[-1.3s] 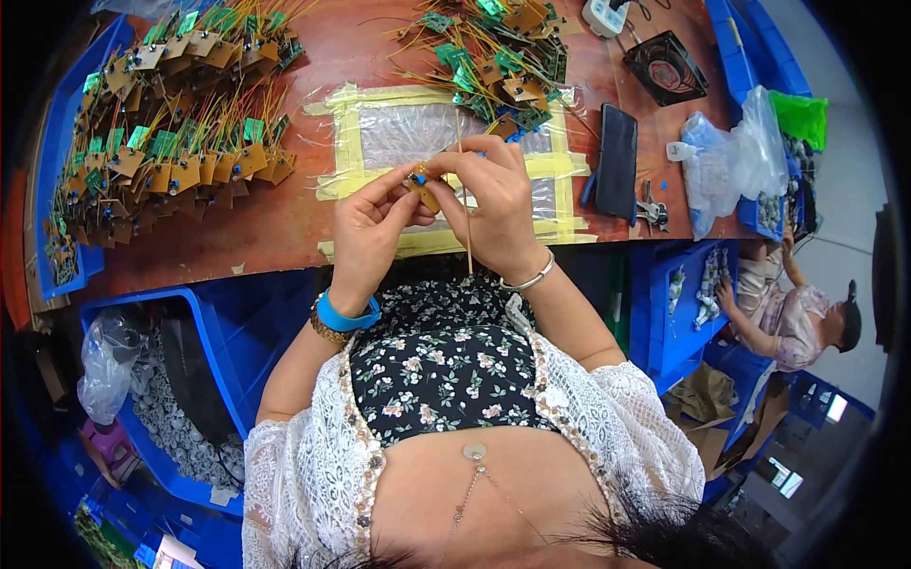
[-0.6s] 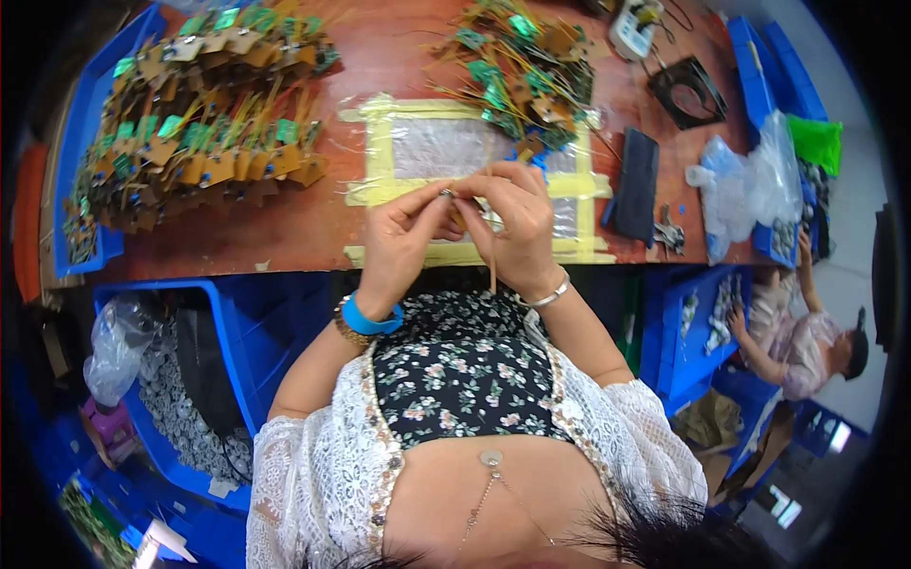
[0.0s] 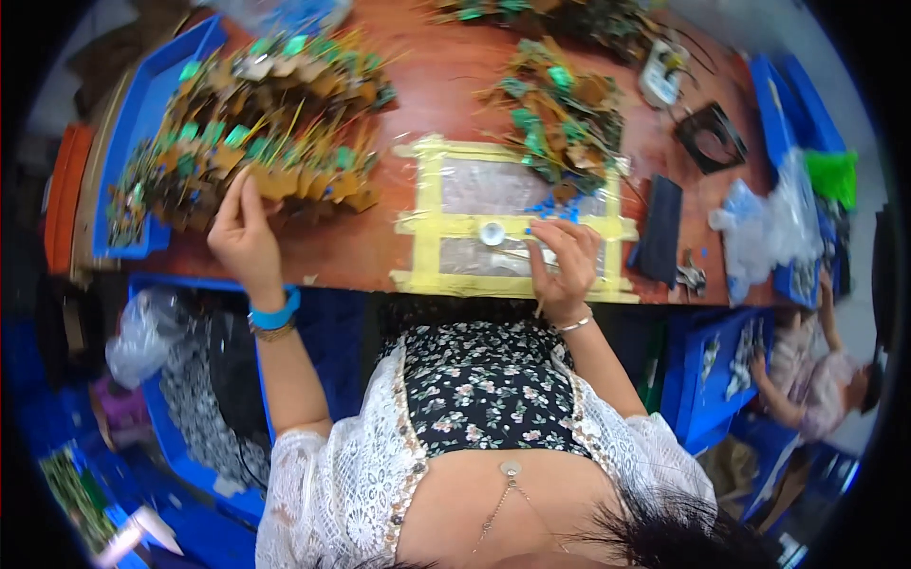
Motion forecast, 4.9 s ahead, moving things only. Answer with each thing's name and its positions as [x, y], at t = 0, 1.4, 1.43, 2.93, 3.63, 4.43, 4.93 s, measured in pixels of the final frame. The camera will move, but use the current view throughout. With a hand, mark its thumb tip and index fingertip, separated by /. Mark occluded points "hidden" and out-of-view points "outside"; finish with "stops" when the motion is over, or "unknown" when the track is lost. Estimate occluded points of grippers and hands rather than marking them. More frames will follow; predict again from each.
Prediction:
left hand: [251, 184]/[249, 168] [608, 117]/[597, 87] [604, 117]/[591, 89] [491, 66]/[493, 46] [439, 128]/[447, 126] [573, 57]/[565, 68] [445, 112]/[439, 92]
right hand: [533, 240]/[537, 230] [532, 249]/[552, 232] [532, 248]/[553, 231] [534, 257]/[552, 241] [525, 248]/[544, 231] [540, 250]/[558, 231] [536, 257]/[551, 238]

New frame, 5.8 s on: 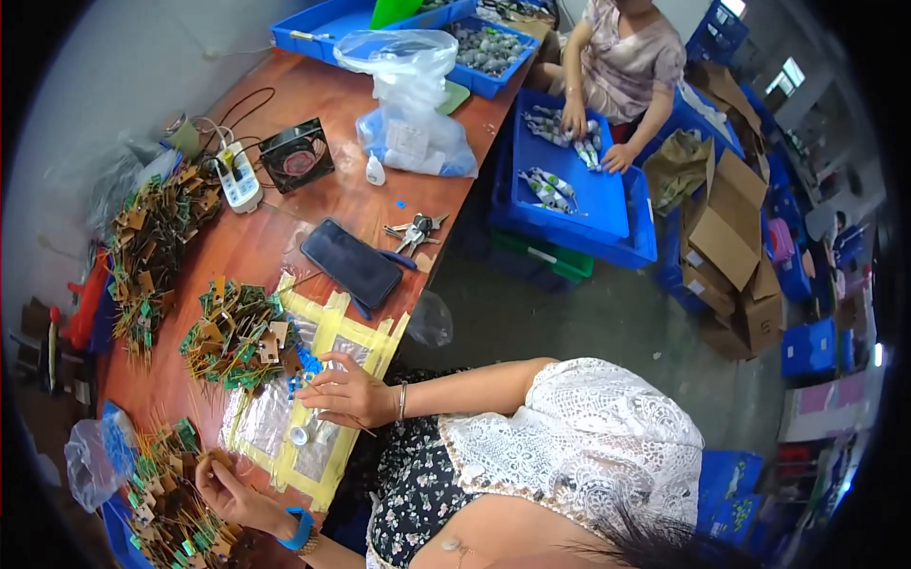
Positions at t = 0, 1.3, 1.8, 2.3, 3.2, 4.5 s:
thin wooden stick: [336, 404] [330, 416] [318, 433] [331, 412] [310, 443] [315, 425]
brown circuit board with wired green tab: [218, 462] [283, 456] [295, 444] [283, 454] [286, 448] [219, 558]
left hand: [215, 464]/[208, 453] [288, 463]/[270, 456] [302, 454]/[282, 440] [291, 462]/[272, 451] [301, 448]/[282, 437] [216, 564]/[211, 562]
right hand: [325, 416]/[310, 403] [303, 423]/[314, 428] [294, 434]/[305, 444] [304, 425]/[297, 421] [291, 444]/[281, 446] [299, 429]/[283, 433]

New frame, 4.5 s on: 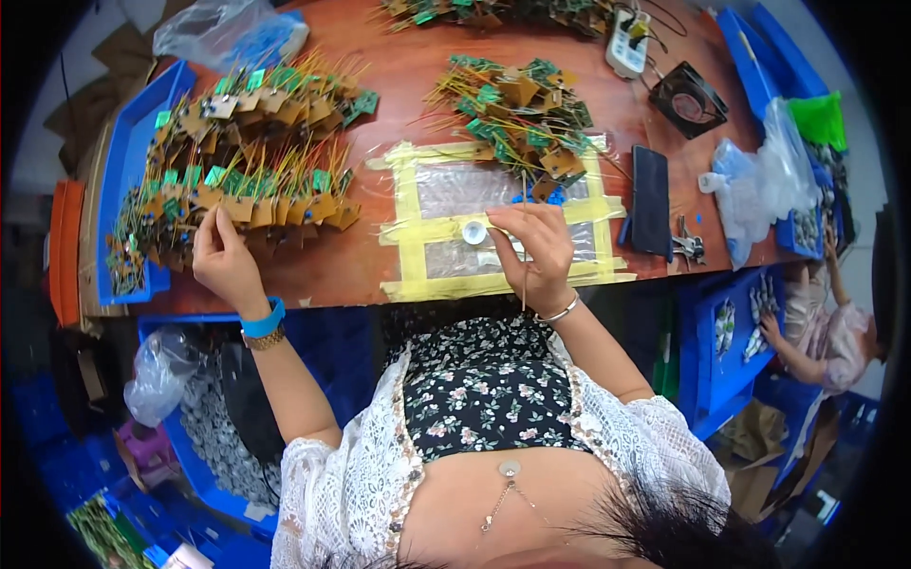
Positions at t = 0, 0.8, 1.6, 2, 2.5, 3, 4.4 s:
thin wooden stick: [525, 249] [533, 243] [535, 246] [537, 249] [522, 239] [536, 260] [517, 271]
brown circuit board with wired green tab: hidden hidden [435, 116] [425, 119] [468, 201] [422, 226] [470, 238]
left hand: [224, 209]/[220, 202] [480, 74]/[475, 69] [444, 127]/[431, 110] [439, 135]/[428, 105] [456, 215]/[430, 169] [414, 223]/[413, 203] [465, 249]/[462, 218]
right hand: [500, 230]/[499, 218] [517, 232]/[519, 222] [518, 230]/[519, 218] [518, 230]/[520, 219] [481, 208]/[495, 190] [523, 234]/[495, 233] [500, 253]/[489, 254]

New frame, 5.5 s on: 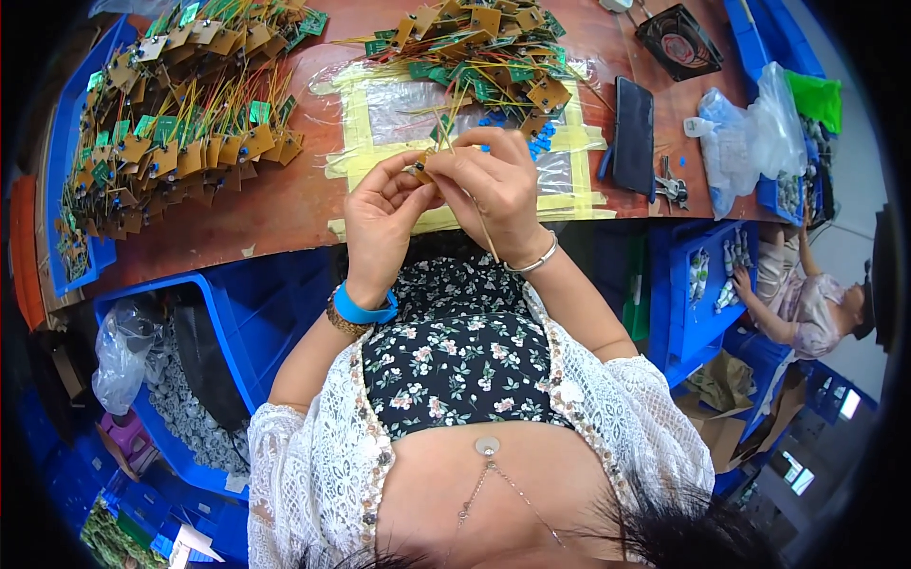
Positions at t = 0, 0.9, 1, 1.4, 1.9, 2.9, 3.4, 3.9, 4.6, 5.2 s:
thin wooden stick: [477, 208] [480, 212] [480, 214] [501, 193] [507, 188] [490, 189] [483, 192] [490, 202] [500, 170] [520, 187]
brown circuit board with wired green tab: [424, 171] [428, 174] [430, 173] [176, 156] hidden hidden hidden hidden hidden hidden
brown circuit board with wired green tab: hidden hidden hidden hidden hidden [349, 144] [422, 163] [417, 161] [409, 158] [404, 159]
left hand: [431, 183]/[426, 149] [423, 175]/[432, 157] [421, 172]/[433, 159] [166, 161]/[166, 145] [385, 55]/[372, 38] [342, 138]/[338, 117] [413, 171]/[409, 140] unknown
right hand: [442, 174]/[440, 165] [441, 175]/[441, 168] [441, 176]/[439, 169] [467, 157]/[462, 141] [485, 161]/[485, 149] [468, 160]/[454, 169] [486, 175]/[448, 180] [459, 182]/[449, 181] [484, 159]/[482, 153] [502, 167]/[501, 160]

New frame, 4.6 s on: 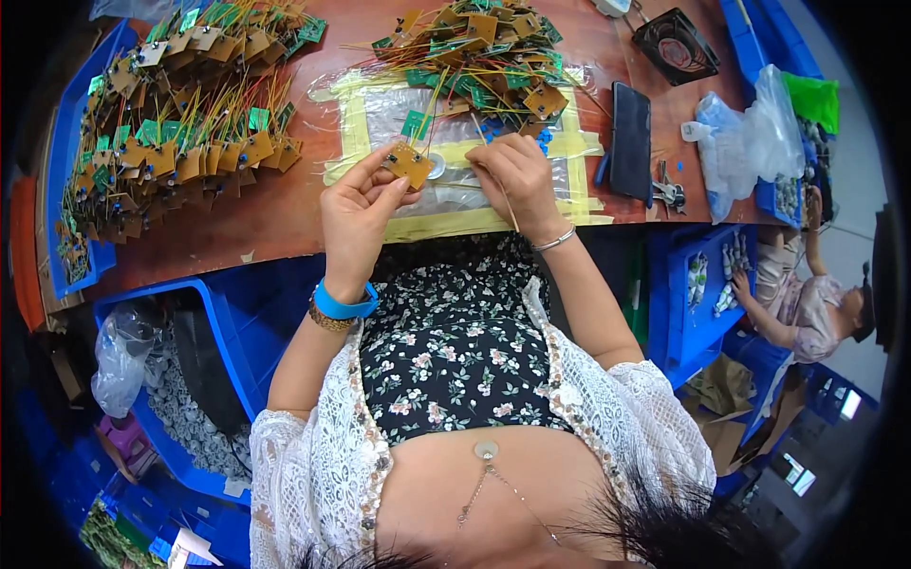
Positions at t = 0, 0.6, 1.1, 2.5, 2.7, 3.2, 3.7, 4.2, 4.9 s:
thin wooden stick: [497, 176] [517, 194] [494, 222] [494, 201] [497, 210] [508, 221] [503, 209] stops
brown circuit board with wired green tab: [407, 165] [402, 166] [432, 187] [271, 152] [148, 164] hidden hidden hidden hidden
brown circuit board with wired green tab: hidden hidden hidden hidden hidden hidden [392, 56] [377, 65] [337, 145]
left hand: [406, 180]/[401, 145] [399, 180]/[394, 146] [427, 196]/[428, 163] [269, 158]/[276, 138] [135, 162]/[128, 153] [411, 23]/[395, 11] [374, 66]/[360, 55] [385, 77]/[376, 66] [329, 139]/[322, 115]
right hand: [482, 166]/[479, 160] [500, 174]/[498, 166] [458, 188]/[457, 179] [446, 181]/[447, 163] [464, 176]/[462, 158] [477, 185]/[477, 169] [486, 185]/[461, 159] [480, 188]/[464, 163] [477, 177]/[460, 180]

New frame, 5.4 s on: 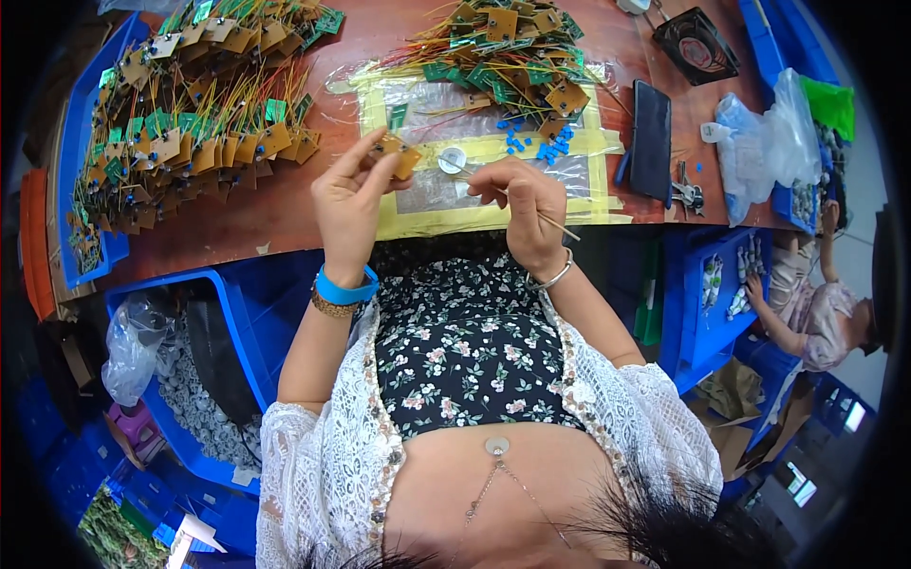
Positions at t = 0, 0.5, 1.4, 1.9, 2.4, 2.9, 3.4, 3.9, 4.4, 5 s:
thin wooden stick: [512, 199] [493, 200] [530, 175] [488, 209] [485, 205] [489, 193] [497, 220] [546, 189] [564, 121] [555, 195]
brown circuit board with wired green tab: [397, 155] [428, 160] [415, 157] [435, 172] [439, 178] [442, 184] [337, 154] hidden hidden hidden
brown circuit board with wired green tab: hidden hidden hidden hidden hidden hidden hidden hidden [499, 25] [348, 113]
small blue cap: hidden hidden [508, 157] [442, 166] [439, 170] [437, 170] hidden hidden hidden hidden
left hand: [391, 155]/[384, 126] [430, 176]/[424, 135] [419, 173]/[409, 131] [443, 186]/[441, 146] [445, 187]/[447, 150] [438, 181]/[447, 150] [303, 146]/[313, 123] [217, 93]/[199, 75] [498, 29]/[504, 11] [352, 120]/[347, 101]
right hand: [508, 173]/[473, 177] [473, 175]/[450, 176] [513, 160]/[514, 147] [455, 171]/[453, 157] [457, 175]/[450, 157] [454, 176]/[451, 156] [461, 167]/[457, 142] [528, 133]/[528, 109] [552, 87]/[569, 58] [533, 142]/[525, 114]

